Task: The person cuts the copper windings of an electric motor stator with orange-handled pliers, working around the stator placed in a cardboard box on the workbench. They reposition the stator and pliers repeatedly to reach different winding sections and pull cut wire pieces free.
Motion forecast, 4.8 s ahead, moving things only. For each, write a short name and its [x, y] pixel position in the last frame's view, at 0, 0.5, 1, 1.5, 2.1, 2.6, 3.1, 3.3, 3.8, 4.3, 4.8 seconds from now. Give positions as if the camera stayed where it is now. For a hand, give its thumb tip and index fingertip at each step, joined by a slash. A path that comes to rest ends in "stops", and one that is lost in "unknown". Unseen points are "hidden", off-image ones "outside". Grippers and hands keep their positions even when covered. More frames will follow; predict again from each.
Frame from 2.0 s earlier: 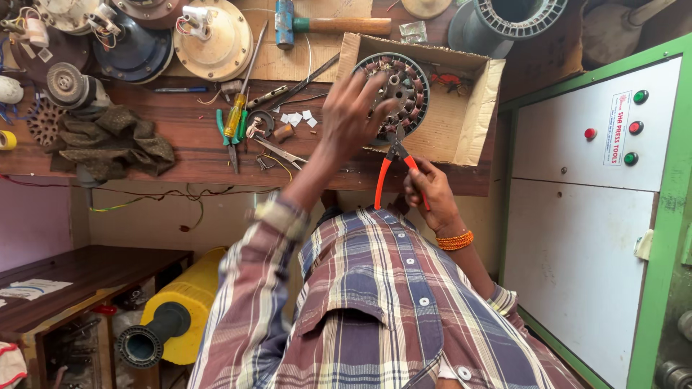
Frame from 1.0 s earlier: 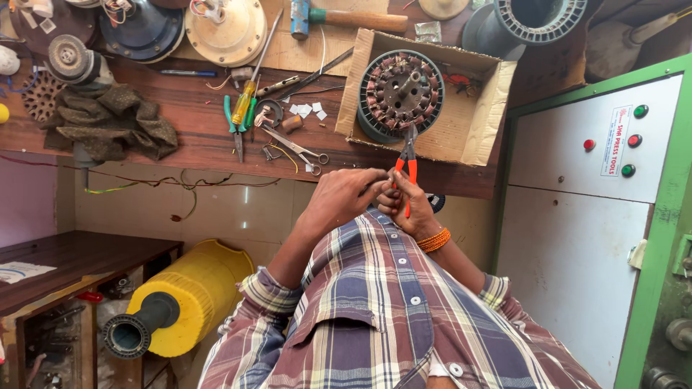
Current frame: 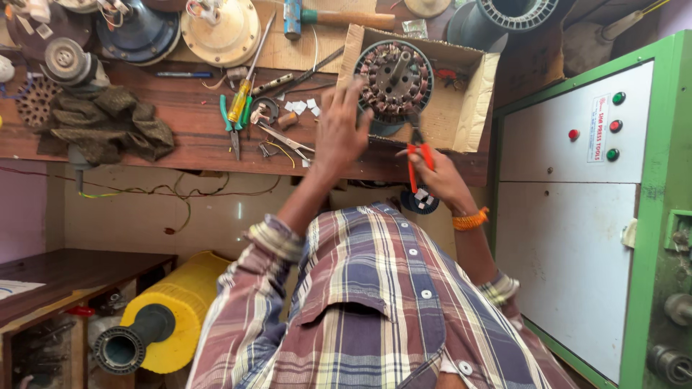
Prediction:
orange-handled cutting pliers: [418, 149] [439, 131] [403, 139] [397, 141] [384, 143] [388, 133] [395, 130] [395, 133] [401, 140] [397, 149] [410, 145]
motor stator with copper windings: [393, 79] [393, 79] [392, 80] [389, 85] [385, 95] [385, 87] [391, 78] [390, 79] [390, 79] [396, 82] [394, 84]
left hand: [365, 115]/[357, 85] [414, 151]/[413, 180] [392, 84]/[385, 43] [408, 74]/[404, 48] [408, 83]/[407, 61] [405, 80]/[411, 57] [406, 68]/[394, 36] [365, 159]/[350, 157] [391, 175]/[373, 183] [424, 74]/[420, 45] [426, 66]/[425, 23]
right hand: [410, 153]/[403, 154] [450, 148]/[453, 131] [425, 149]/[422, 138] [422, 149]/[412, 144] [411, 149]/[403, 146] [411, 148]/[417, 139] [420, 142]/[417, 136] [417, 150]/[416, 141] [408, 141]/[378, 151] [384, 159]/[383, 162] [407, 148]/[408, 145]

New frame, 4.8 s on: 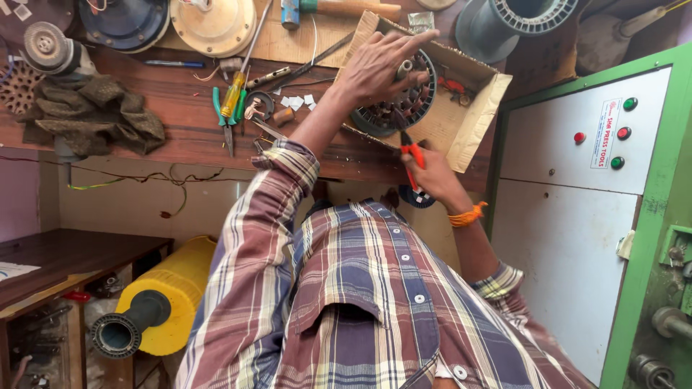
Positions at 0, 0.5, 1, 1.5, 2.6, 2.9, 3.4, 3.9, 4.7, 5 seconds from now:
orange-handled cutting pliers: [410, 149] [463, 144] [402, 154] [386, 141] [375, 140] [381, 139] [405, 144] [404, 137] [408, 149] [406, 146]
left hand: [431, 72]/[432, 26] [426, 159]/[449, 169] [386, 132]/[377, 110] [409, 67]/[394, 42] [409, 80]/[410, 48] [354, 119]/[337, 118] [380, 181]/[368, 187] [413, 88]/[393, 48] [421, 60]/[406, 43] [425, 67]/[412, 47]
right hand: [406, 153]/[407, 148] [468, 151]/[473, 128] [424, 166]/[419, 150] [413, 153]/[405, 141] [405, 150]/[406, 141] [402, 160]/[406, 143] [407, 158]/[381, 148] [419, 150]/[422, 135] [426, 160]/[422, 150] [428, 155]/[422, 143]

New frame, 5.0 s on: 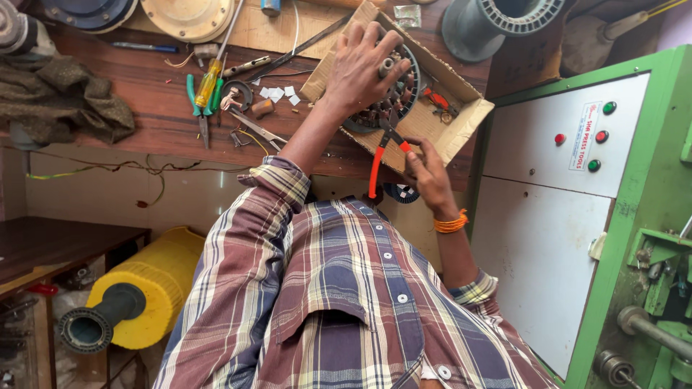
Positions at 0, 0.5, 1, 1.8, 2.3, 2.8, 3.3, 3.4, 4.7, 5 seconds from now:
orange-handled cutting pliers: [388, 144] [374, 143] [375, 142] [378, 146] [382, 147] [392, 145] [420, 158] [419, 163] [370, 136] [367, 137]
shallow open cardboard box: [399, 95] [399, 103] [399, 96] [399, 96] [401, 95] [400, 96] [392, 113] [392, 112] [392, 112] [395, 107]
left hand: [409, 64]/[396, 41] [404, 65]/[403, 26] [380, 66]/[376, 27] [353, 140]/[348, 128] [416, 62]/[407, 34] [408, 54]/[406, 38] [414, 76]/[427, 28] [401, 77]/[405, 32] [396, 78]/[398, 49] [398, 75]/[400, 35]
right hand: [409, 153]/[404, 141] [391, 153]/[388, 139] [394, 150]/[383, 141] [386, 143]/[354, 151] [380, 148]/[367, 169] [378, 152]/[383, 163] [406, 166]/[396, 170] [414, 167]/[403, 167] [397, 149]/[386, 145] [395, 147]/[380, 160]

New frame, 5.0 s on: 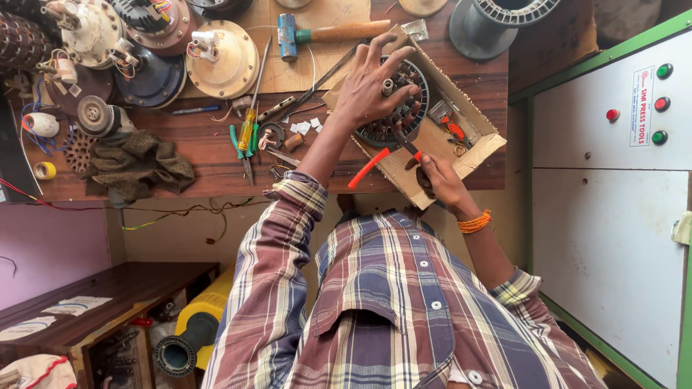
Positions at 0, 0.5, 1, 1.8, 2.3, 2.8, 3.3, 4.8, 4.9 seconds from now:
orange-handled cutting pliers: [397, 150] [395, 154] [393, 134] [411, 134] [413, 141] [409, 155] [437, 137] [406, 137] [404, 139]
motor stator with copper windings: [390, 99] [392, 106] [390, 88] stops
left hand: [413, 88]/[409, 51] [411, 90]/[413, 67] [414, 75]/[419, 56] [373, 159]/[364, 160] [398, 191]/[389, 194] [402, 169]/[400, 147] [402, 166]/[399, 159] [404, 66]/[396, 45] [404, 69]/[401, 48]
right hand: [425, 155]/[414, 170] [424, 153]/[419, 166] [414, 146]/[413, 138] [436, 149]/[426, 141] [422, 143]/[391, 153] [405, 154]/[389, 150] [430, 142]/[420, 149] [437, 142]/[430, 133] [434, 143]/[427, 137]

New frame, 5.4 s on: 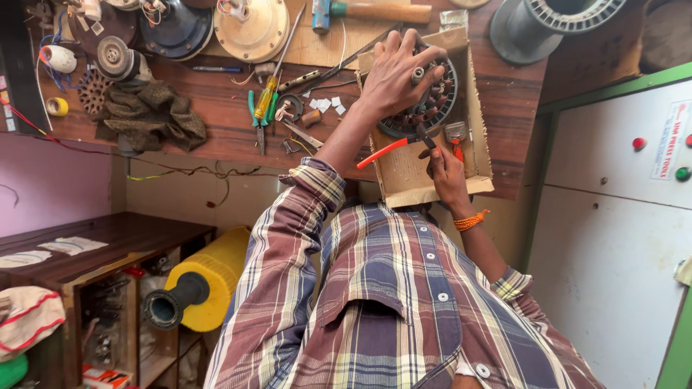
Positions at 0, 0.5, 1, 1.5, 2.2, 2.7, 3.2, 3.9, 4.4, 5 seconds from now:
orange-handled cutting pliers: [412, 139] [412, 149] [417, 134] [424, 130] [430, 137] [429, 149] [448, 143] [446, 142] [422, 141] [411, 148]
left hand: [440, 73]/[442, 54] [439, 81]/[444, 47] [444, 69]/[448, 50] [401, 103]/[384, 90] [418, 182]/[402, 192] [405, 183]/[403, 173] [413, 162]/[412, 159] [412, 152]/[409, 158] [432, 69]/[419, 37] [433, 79]/[433, 62]
right hand: [434, 147]/[423, 157] [440, 151]/[432, 169] [443, 144]/[441, 141] [453, 142]/[446, 135] [441, 140]/[407, 156] [422, 154]/[419, 163] [444, 142]/[430, 151] [468, 155]/[466, 143] [447, 148]/[443, 140] [435, 157]/[430, 161]

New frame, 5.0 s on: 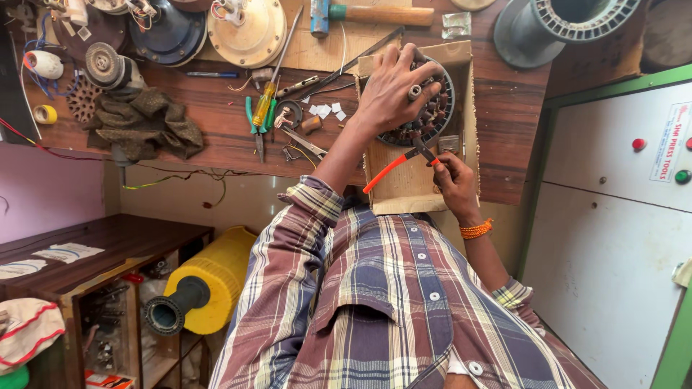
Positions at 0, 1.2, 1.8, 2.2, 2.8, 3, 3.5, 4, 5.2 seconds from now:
orange-handled cutting pliers: [413, 155] [410, 144] [408, 136] [409, 134] [407, 142] [403, 144] [405, 130] [413, 129] [415, 132]
motor stator with copper windings: [414, 103] [413, 98] [413, 90] [412, 90] [410, 98] [405, 98] [405, 81] stops
left hand: [437, 88]/[437, 70] [434, 77]/[434, 55] [435, 72]/[432, 52] [434, 70]/[433, 47] [426, 77]/[433, 55] [424, 79]/[429, 57] [427, 60]/[434, 23] [428, 65]/[430, 42] [435, 69]/[434, 44]
right hand: [438, 164]/[432, 167] [432, 149]/[419, 156] [431, 144]/[421, 154] [430, 141]/[422, 148] [440, 143]/[431, 152] [438, 140]/[427, 145] [440, 120]/[420, 134] [432, 138]/[428, 136] [442, 135]/[432, 142]

